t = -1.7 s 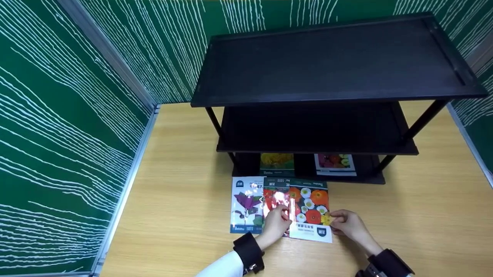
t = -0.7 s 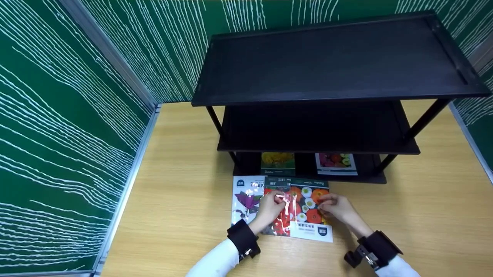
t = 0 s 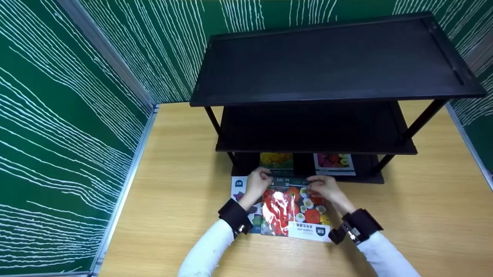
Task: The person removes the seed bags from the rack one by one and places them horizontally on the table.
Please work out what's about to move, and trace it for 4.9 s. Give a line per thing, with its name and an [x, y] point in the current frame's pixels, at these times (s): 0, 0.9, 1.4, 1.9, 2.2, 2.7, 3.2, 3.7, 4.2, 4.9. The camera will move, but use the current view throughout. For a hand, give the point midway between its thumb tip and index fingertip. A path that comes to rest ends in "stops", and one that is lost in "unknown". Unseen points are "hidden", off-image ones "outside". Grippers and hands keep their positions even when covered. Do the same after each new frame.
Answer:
yellow sunflower seed bag: [277, 159] [277, 159] [277, 159] [277, 160] [276, 159] [278, 159] [283, 160] [289, 162] [298, 165] [310, 172]
left hand: [280, 173] [273, 157] [270, 155] [268, 156] [269, 159] [271, 159] [276, 159] [283, 161] [289, 167] [302, 175]

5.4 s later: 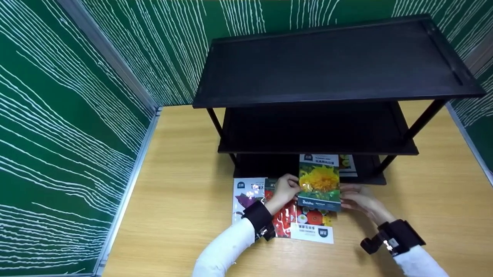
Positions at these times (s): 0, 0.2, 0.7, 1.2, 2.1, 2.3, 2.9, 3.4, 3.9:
yellow sunflower seed bag: [319, 180] [322, 183] [328, 191] [333, 200] [337, 210] stops
left hand: [311, 183] [313, 186] [318, 194] [322, 204] [326, 214] [326, 216] [327, 216] [325, 211] [327, 201]
right hand: [349, 191] [351, 194] [357, 203] [363, 213] [367, 224] [367, 225] [370, 226] [371, 219] [366, 207]

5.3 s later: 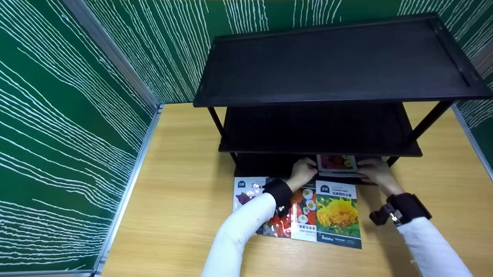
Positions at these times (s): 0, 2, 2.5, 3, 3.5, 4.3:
white seed bag with pink, red and yellow flowers: [337, 162] [335, 163] [337, 164] [338, 166] [341, 171] [353, 187]
left hand: [325, 166] [325, 159] [326, 163] [328, 166] [332, 172] [341, 189]
right hand: [368, 165] [367, 156] [369, 157] [365, 164] [370, 171] [382, 191]

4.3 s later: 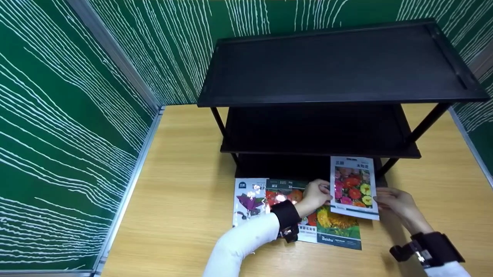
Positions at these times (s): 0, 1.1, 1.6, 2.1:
white seed bag with pink, red and yellow flowers: [354, 187] [362, 210] [362, 217] [363, 220]
left hand: [341, 190] [348, 213] [349, 219] [350, 221]
right hand: [383, 191] [390, 220] [391, 226] [394, 229]

